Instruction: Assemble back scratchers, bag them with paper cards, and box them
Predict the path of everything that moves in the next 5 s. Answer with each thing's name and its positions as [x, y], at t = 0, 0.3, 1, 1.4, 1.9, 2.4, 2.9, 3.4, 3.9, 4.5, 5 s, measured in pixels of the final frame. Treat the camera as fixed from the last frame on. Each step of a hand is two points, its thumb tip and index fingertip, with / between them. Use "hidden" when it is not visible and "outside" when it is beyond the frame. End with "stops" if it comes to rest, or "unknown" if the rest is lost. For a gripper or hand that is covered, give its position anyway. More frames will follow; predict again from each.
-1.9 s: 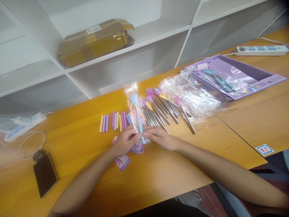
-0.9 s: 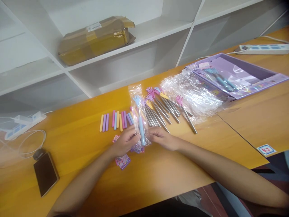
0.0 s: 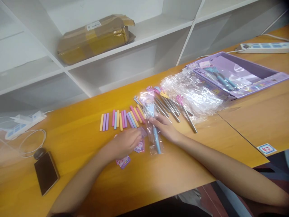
blue back scratcher in clear plastic bag: [154, 127] [152, 136] [142, 150] [141, 147] [141, 147] [141, 148] [140, 148] [140, 151] [139, 155] [141, 161] [143, 167]
pink and purple paper card: hidden hidden hidden hidden hidden [148, 137] [149, 138] [151, 137] [150, 125] [143, 132] [143, 132]
left hand: [141, 138]/[137, 144] [130, 132]/[128, 133] [127, 121]/[130, 117] [128, 123]/[128, 116] [128, 120]/[125, 114] [129, 120]/[126, 115] [128, 120]/[124, 116] [128, 120]/[126, 120] [129, 122]/[127, 125] [130, 121]/[130, 127] [129, 123]/[135, 128]
right hand: [149, 119]/[149, 123] [147, 123]/[150, 130] [142, 136]/[142, 130] [141, 136]/[143, 129] [144, 137]/[143, 130] [148, 142]/[148, 137] [150, 141]/[148, 134] [150, 141]/[148, 140] [149, 125]/[149, 123] [142, 137]/[140, 136] [141, 135]/[141, 136]

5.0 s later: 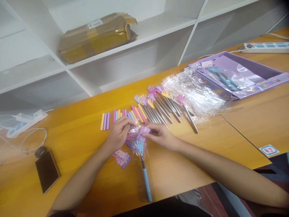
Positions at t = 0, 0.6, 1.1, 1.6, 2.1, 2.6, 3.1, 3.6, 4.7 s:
blue back scratcher in clear plastic bag: [144, 166] [144, 164] [147, 163] [149, 169] [150, 171] [150, 172] [152, 174] [152, 173] [153, 171]
left hand: [130, 123]/[136, 127] [136, 125]/[140, 126] [136, 124]/[142, 125] [134, 123]/[142, 125] [136, 125]/[144, 127] [135, 125]/[144, 127] [138, 126]/[146, 128] [134, 124]/[144, 127] [135, 122]/[143, 126]
right hand: [142, 135]/[142, 135] [148, 128]/[146, 130] [152, 123]/[148, 123] [151, 126]/[142, 122] [147, 131]/[146, 128] [149, 129]/[143, 131] [150, 130]/[144, 133] [146, 135]/[143, 134] [151, 133]/[143, 132]

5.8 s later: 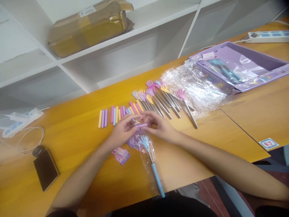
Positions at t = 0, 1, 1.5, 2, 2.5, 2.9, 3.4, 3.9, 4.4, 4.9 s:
blue back scratcher in clear plastic bag: [153, 163] [145, 155] [145, 165] [148, 166] [150, 167] [145, 160] [143, 129] [225, 66] stops
pink and purple paper card: [141, 126] [140, 122] [140, 128] [143, 129] [142, 130] [134, 127] [124, 112] [207, 41] hidden hidden
left hand: [140, 127]/[141, 114] [141, 130]/[141, 124] [140, 128]/[139, 133] [140, 131]/[139, 138] [138, 132]/[137, 138] [135, 128]/[135, 129] [119, 118]/[120, 117] [124, 122]/[128, 124] [132, 128]/[133, 130] [138, 132]/[137, 135]
right hand: [142, 128]/[140, 114] [144, 128]/[143, 127] [140, 132]/[147, 130] [142, 134]/[145, 137] [150, 134]/[149, 136] [144, 135]/[149, 139] [146, 143]/[149, 143] [254, 36]/[258, 43] [197, 80]/[192, 81] [180, 100]/[184, 101]

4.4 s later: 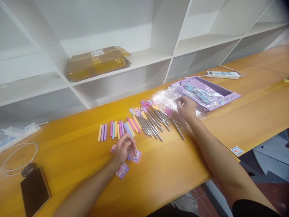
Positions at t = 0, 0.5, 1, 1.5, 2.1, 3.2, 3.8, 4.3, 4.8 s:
pink-claw telescopic metal back scratcher: [176, 124] [176, 124] [173, 123] [166, 120] [167, 119] [140, 129] stops
pink handle sleeve: [112, 129] [112, 129] [112, 129] [112, 129] [109, 126] [115, 145] [116, 147] stops
left hand: [132, 140]/[132, 142] [136, 144]/[136, 146] [106, 122]/[108, 121] [112, 124]/[109, 120] [111, 123]/[111, 122] [118, 146]/[120, 139] [118, 147]/[122, 141] [119, 148]/[124, 141] [119, 149]/[123, 144]
right hand: [179, 101]/[176, 102] [169, 116]/[173, 117] [171, 116]/[170, 116] [161, 113]/[165, 117] [165, 104]/[166, 115] [149, 123]/[148, 127] [147, 124]/[148, 128] [146, 124]/[147, 128] [157, 115]/[147, 123]

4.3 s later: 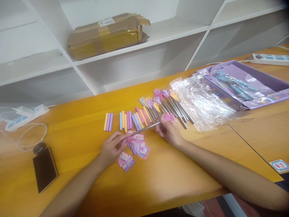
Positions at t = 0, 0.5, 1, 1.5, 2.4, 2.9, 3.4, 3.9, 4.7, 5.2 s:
pink-claw telescopic metal back scratcher: [152, 125] [152, 125] [151, 128] [149, 128] [147, 131] [144, 135] [140, 140] [138, 142] [118, 126] [130, 120]
pink handle sleeve: [122, 139] [123, 139] [123, 141] [123, 141] [122, 142] [123, 143] [123, 146] [123, 147] [82, 134] [105, 128]
left hand: [124, 140]/[131, 134] [124, 142]/[130, 137] [124, 142]/[131, 138] [124, 141]/[130, 137] [124, 143]/[130, 139] [125, 144]/[130, 141] [126, 146]/[132, 143] [126, 147]/[131, 144] [86, 128]/[87, 133] [119, 131]/[117, 125]
right hand: [160, 119]/[159, 122] [176, 108]/[161, 117] [167, 112]/[164, 117] [167, 114]/[164, 118] [162, 120]/[160, 123] [157, 128]/[155, 129] [152, 137]/[150, 137] [149, 141]/[148, 139] [143, 124]/[143, 119] [154, 114]/[162, 119]

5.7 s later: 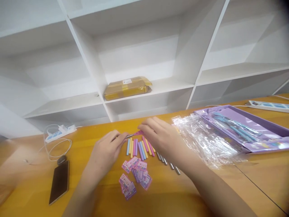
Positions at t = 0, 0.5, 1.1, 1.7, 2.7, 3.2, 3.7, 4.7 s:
pink-claw telescopic metal back scratcher: [130, 136] [130, 136] [132, 138] [140, 113] [145, 113] [144, 113] [135, 125] [133, 136]
pink handle sleeve: [116, 139] [115, 138] [113, 140] [74, 126] [83, 119] [82, 124] [108, 133] [117, 135]
left hand: [125, 140]/[128, 136] [121, 138]/[128, 135] [122, 140]/[129, 136] [83, 124]/[86, 123] [95, 120]/[91, 120] [91, 122]/[89, 124] [122, 129]/[120, 129] [126, 137]/[126, 140]
right hand: [146, 131]/[141, 133] [143, 136]/[143, 140] [143, 140]/[141, 143] [204, 100]/[200, 102] [208, 109]/[201, 109] [201, 103]/[203, 106] [156, 119]/[157, 120] [148, 140]/[143, 141]

